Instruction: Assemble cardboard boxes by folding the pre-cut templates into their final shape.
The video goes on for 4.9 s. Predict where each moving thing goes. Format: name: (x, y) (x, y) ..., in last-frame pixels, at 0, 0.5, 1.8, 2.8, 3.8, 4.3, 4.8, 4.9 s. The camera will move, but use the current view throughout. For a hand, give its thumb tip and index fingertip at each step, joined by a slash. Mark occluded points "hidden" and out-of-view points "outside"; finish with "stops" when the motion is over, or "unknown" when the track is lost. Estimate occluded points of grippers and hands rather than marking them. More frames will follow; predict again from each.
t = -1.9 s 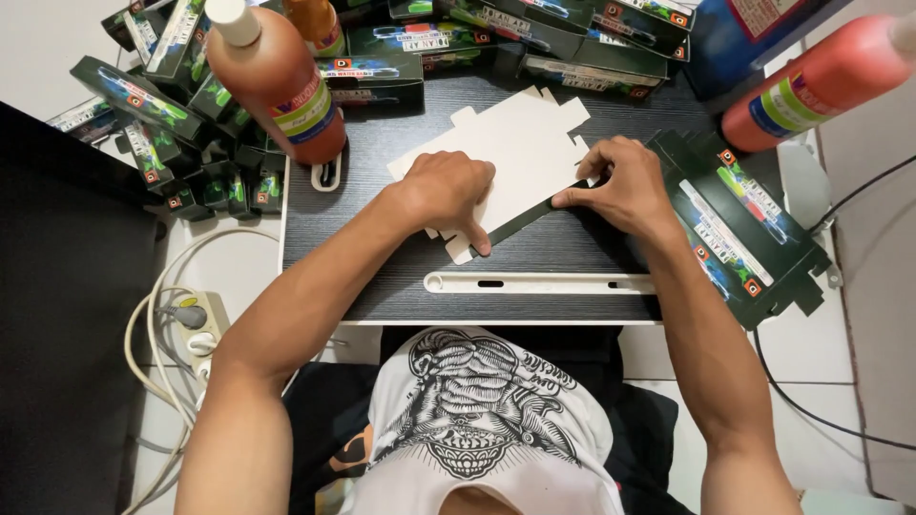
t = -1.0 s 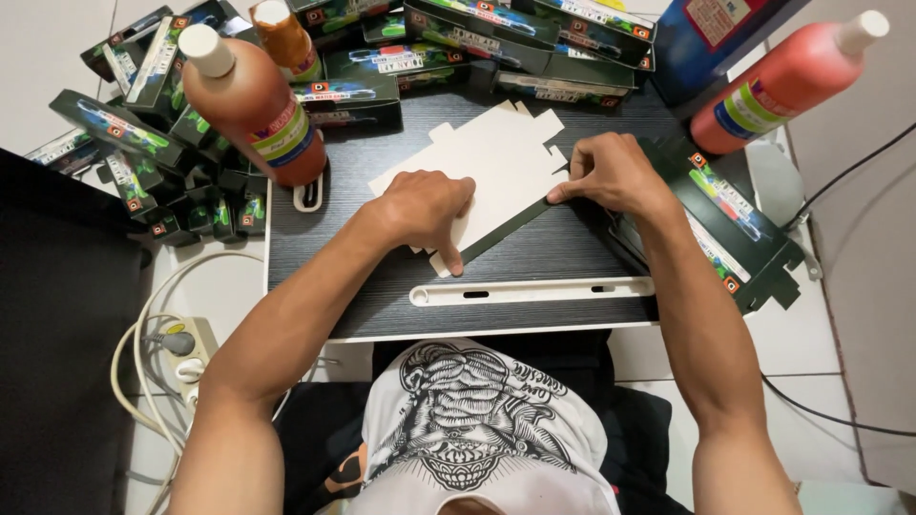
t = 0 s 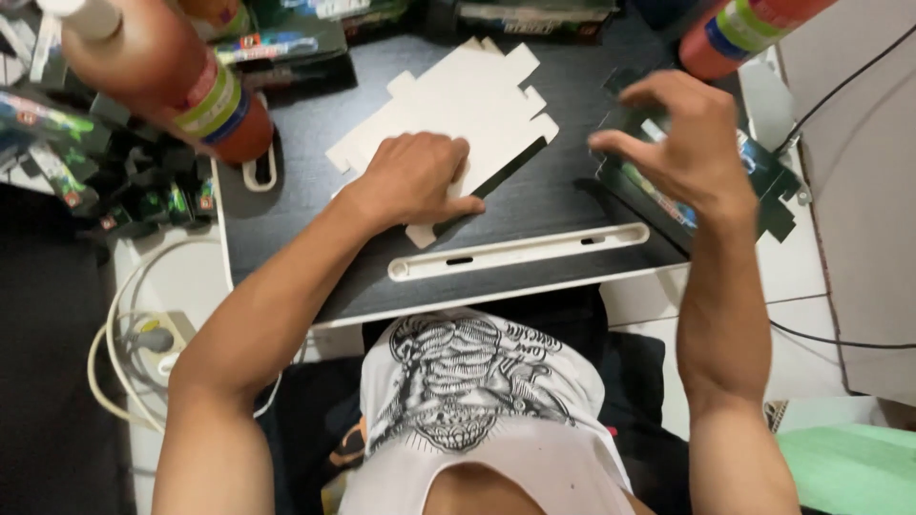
left hand: (483, 209)/(447, 180) (483, 205)/(448, 180) (483, 209)/(450, 181) (482, 210)/(447, 182) (460, 240)/(415, 186) (466, 237)/(429, 173) (481, 201)/(468, 183) (481, 199)/(471, 184)
right hand: (586, 145)/(622, 104) (632, 184)/(645, 145) (637, 187)/(643, 157) (585, 207)/(602, 155) (525, 169)/(553, 133) (533, 166)/(545, 141) (525, 157)/(532, 144) (518, 168)/(517, 139)

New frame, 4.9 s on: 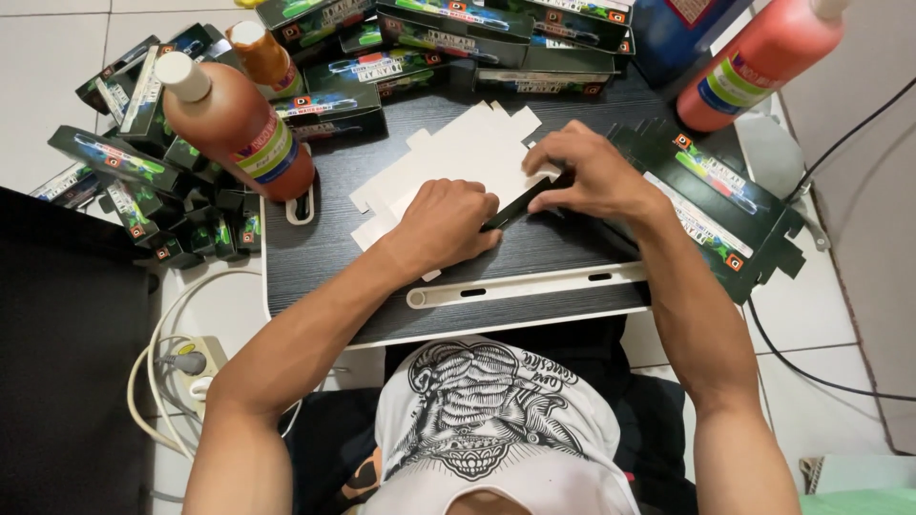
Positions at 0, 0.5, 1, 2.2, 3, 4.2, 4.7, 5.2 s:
left hand: (494, 232)/(485, 219) (489, 225)/(477, 207) (482, 218)/(478, 209) (476, 222)/(457, 181) (442, 254)/(444, 188) (485, 222)/(446, 189) (482, 229)/(448, 192) (457, 250)/(440, 188)
right hand: (528, 204)/(526, 178) (514, 204)/(522, 195) (507, 202)/(505, 197) (476, 209)/(486, 162) (483, 213)/(489, 160) (491, 199)/(497, 144) (504, 187)/(519, 147) (508, 186)/(523, 142)

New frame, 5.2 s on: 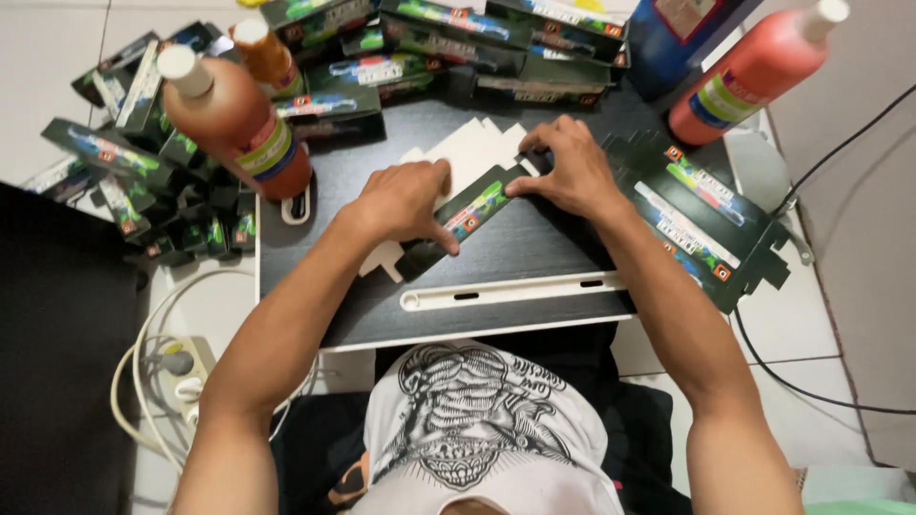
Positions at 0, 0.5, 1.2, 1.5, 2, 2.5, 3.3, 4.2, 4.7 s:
left hand: (456, 256)/(440, 195) (433, 272)/(418, 216) (443, 273)/(424, 215) (490, 231)/(446, 200) (492, 219)/(446, 196) (470, 242)/(432, 200) (459, 272)/(440, 200) (467, 238)/(465, 192) (475, 232)/(466, 187)
right hand: (507, 195)/(523, 152) (517, 190)/(525, 151) (514, 200)/(523, 154) (509, 198)/(521, 155) (497, 199)/(521, 154) (507, 197)/(522, 150) (508, 196)/(519, 143) (516, 209)/(528, 175) (507, 189)/(510, 127)

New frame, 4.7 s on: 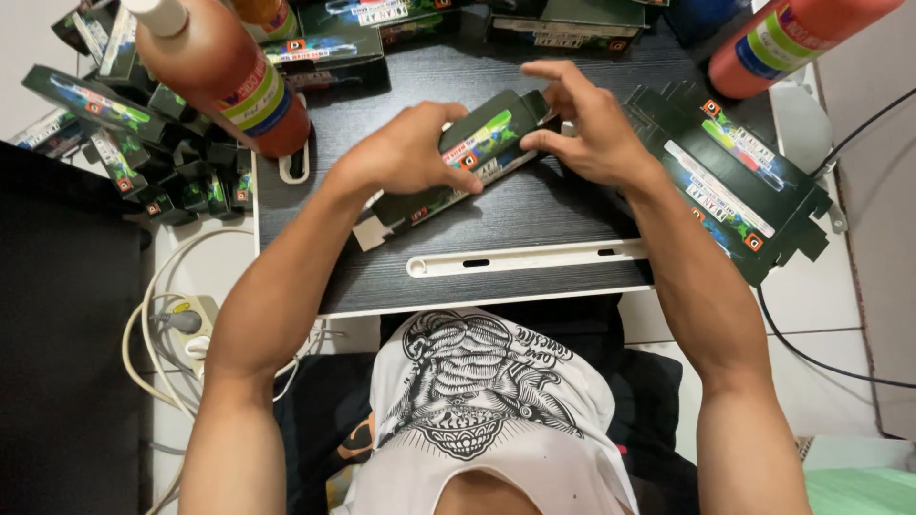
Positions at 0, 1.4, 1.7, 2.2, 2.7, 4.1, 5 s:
cardboard box template, white inside and dark green printed outside: (455, 163) (455, 155) (458, 154) (458, 154) (455, 155) (449, 184) (433, 222)
left hand: (481, 193)/(472, 141) (491, 180)/(453, 134) (477, 192)/(452, 138) (453, 203)/(452, 137) (436, 213)/(447, 129) (476, 201)/(431, 158) (464, 238)/(417, 204)
right hand: (518, 144)/(524, 71) (492, 170)/(511, 104) (496, 175)/(511, 106) (510, 170)/(510, 103) (515, 167)/(517, 100) (491, 181)/(504, 136) (465, 206)/(482, 169)

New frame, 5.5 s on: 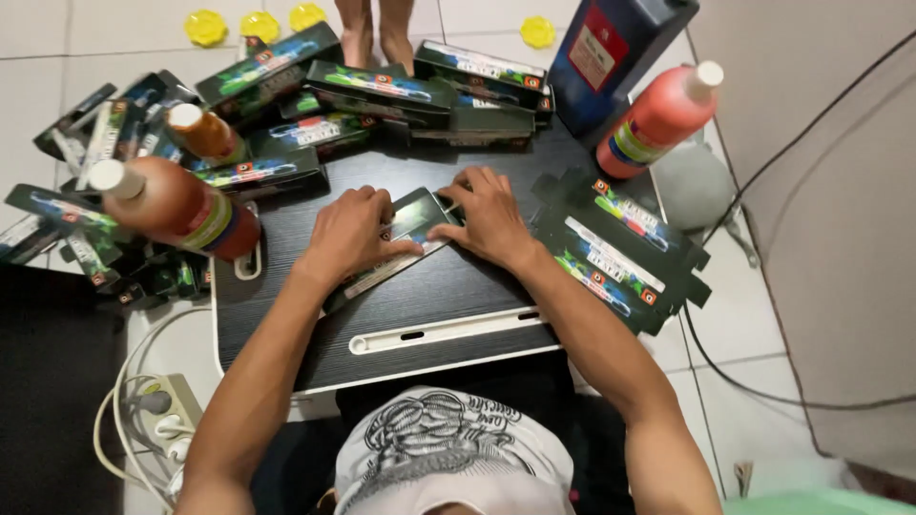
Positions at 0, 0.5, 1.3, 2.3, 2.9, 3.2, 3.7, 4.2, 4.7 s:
cardboard box template, white inside and dark green printed outside: (392, 246) (404, 233) (410, 235) (408, 236) (417, 234) (412, 234) (413, 234) (419, 229) (431, 222)
left hand: (417, 255)/(382, 224) (435, 241)/(393, 217) (446, 246)/(399, 218) (411, 288)/(396, 220) (407, 297)/(403, 216) (401, 300)/(400, 215) (407, 229)/(392, 169) (460, 274)/(453, 224) (448, 359)/(453, 265)
right hand: (432, 237)/(442, 197) (441, 216)/(451, 175) (444, 231)/(455, 178) (452, 221)/(461, 170) (453, 218)/(467, 165) (461, 218)/(472, 167) (452, 199)/(477, 159) (433, 225)/(455, 228) (476, 193)/(489, 210)

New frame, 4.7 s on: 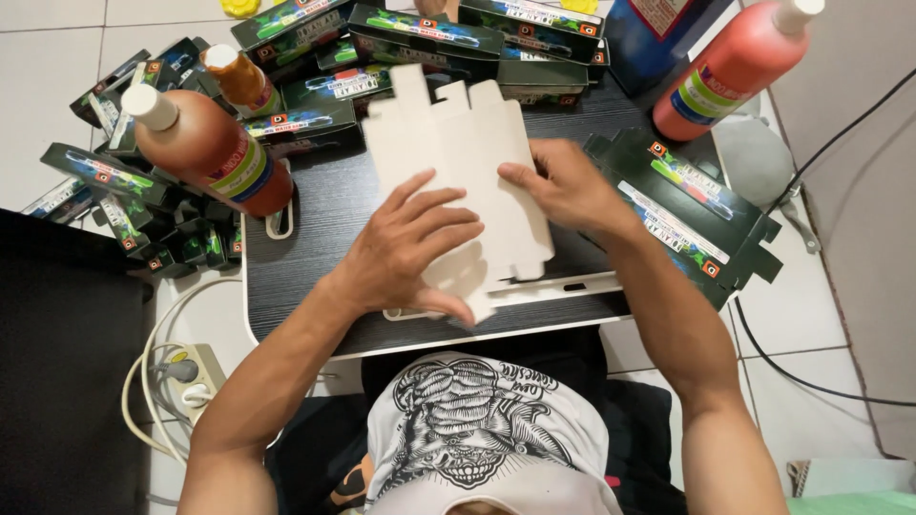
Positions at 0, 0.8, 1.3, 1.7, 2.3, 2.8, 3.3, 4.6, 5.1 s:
cardboard box template, white inside and dark green printed outside: (458, 193) (435, 186) stops
left hand: (480, 330)/(483, 232) (443, 226)/(444, 218) (437, 248)/(437, 226) (447, 236)/(438, 233) (445, 227)/(413, 197) (454, 232)/(403, 191) (442, 236)/(405, 193) (411, 245)/(382, 190) (399, 254)/(378, 194)
right hand: (501, 165)/(514, 184) (464, 226)/(472, 187) (490, 225)/(488, 215) (477, 219)/(479, 216) (462, 212)/(467, 190) (455, 225)/(465, 180) (457, 224)/(467, 178) (492, 210)/(489, 164) (503, 207)/(503, 145)

